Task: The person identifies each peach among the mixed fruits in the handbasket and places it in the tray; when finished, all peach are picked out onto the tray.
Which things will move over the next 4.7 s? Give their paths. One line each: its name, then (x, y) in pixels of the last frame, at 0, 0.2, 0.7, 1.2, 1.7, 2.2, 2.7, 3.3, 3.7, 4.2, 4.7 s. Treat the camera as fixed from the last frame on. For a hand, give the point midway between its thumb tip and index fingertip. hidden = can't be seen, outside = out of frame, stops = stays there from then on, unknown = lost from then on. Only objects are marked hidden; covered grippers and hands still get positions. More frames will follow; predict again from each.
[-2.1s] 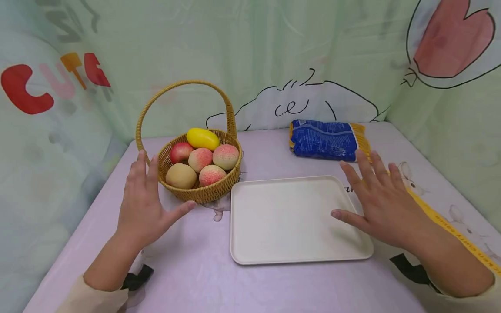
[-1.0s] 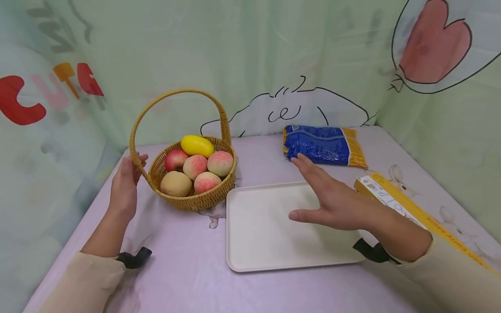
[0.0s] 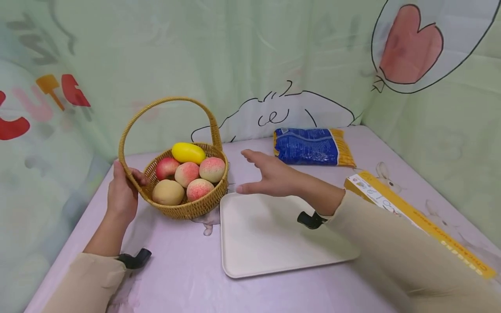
pink and cream peach: (212, 170) (212, 170) (212, 170) (210, 169) (210, 171) (208, 170) (210, 166) (217, 170) (228, 182) (234, 198) (232, 202)
right hand: (251, 169) (241, 168) (225, 165) (219, 165) (220, 173) (218, 170) (218, 165) (225, 171) (236, 181) (240, 196) (238, 198)

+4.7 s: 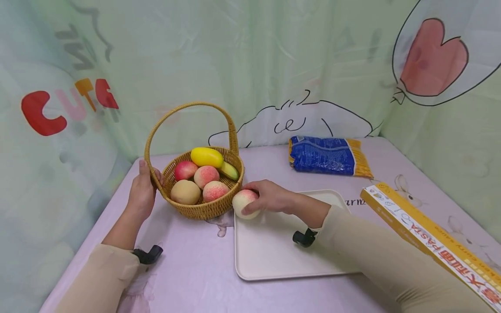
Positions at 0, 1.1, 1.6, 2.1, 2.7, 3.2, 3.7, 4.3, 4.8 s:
pink and cream peach: (216, 192) (216, 192) (216, 192) (216, 192) (216, 192) (214, 193) (213, 192) (214, 186) (217, 182)
right hand: (252, 202) (253, 178) (240, 174) (232, 179) (228, 186) (222, 191) (222, 192) (227, 185) (229, 183)

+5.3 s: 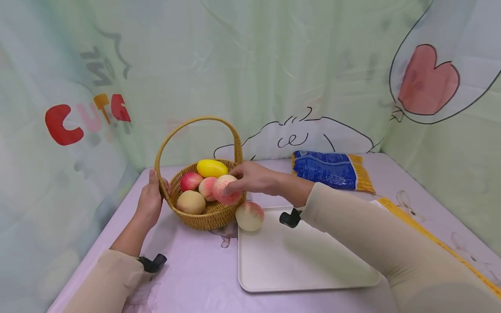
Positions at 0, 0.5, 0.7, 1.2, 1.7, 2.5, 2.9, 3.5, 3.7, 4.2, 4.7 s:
pink and cream peach: (227, 190) (238, 188) (243, 187) (258, 192) (272, 195) (277, 210) (278, 213) (276, 219) stops
right hand: (237, 189) (248, 186) (254, 185) (269, 187) (282, 192) (287, 206) (288, 205) (282, 197) (279, 194) (265, 188) (250, 190)

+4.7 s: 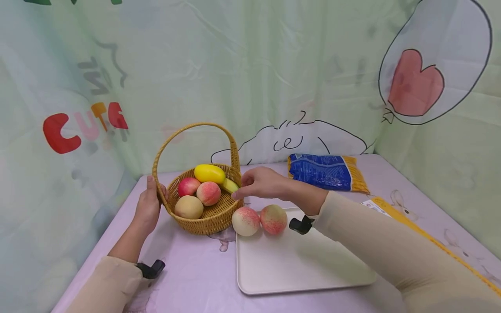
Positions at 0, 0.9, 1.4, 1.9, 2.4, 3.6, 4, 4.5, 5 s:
pink and cream peach: (208, 194) (208, 194) (208, 194) (208, 194) (208, 194) (209, 192) (211, 187) (215, 185) (219, 188)
right hand: (247, 193) (228, 178) (223, 179) (221, 182) (216, 182) (216, 185) (220, 181) (225, 185) (230, 189)

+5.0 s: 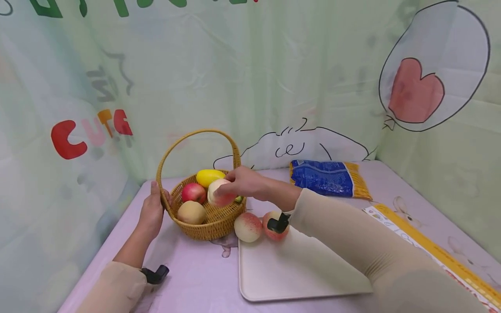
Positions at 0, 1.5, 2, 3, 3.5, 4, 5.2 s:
pink and cream peach: (222, 193) (250, 252) (255, 263) (256, 279) stops
right hand: (233, 193) (262, 250) (264, 261) (263, 241) (260, 231) (250, 211) (230, 193)

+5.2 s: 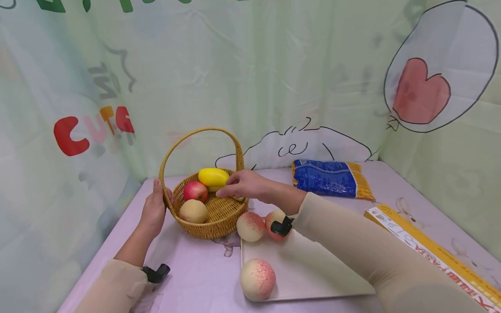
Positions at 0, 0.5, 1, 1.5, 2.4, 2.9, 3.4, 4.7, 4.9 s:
pale yellow peach: (193, 212) (193, 212) (193, 212) (193, 212) (196, 212) (195, 212) (193, 201) (214, 194) (221, 197)
right hand: (233, 192) (225, 193) (219, 192) (210, 193) (197, 208) (198, 210) (202, 198) (225, 190) (231, 192)

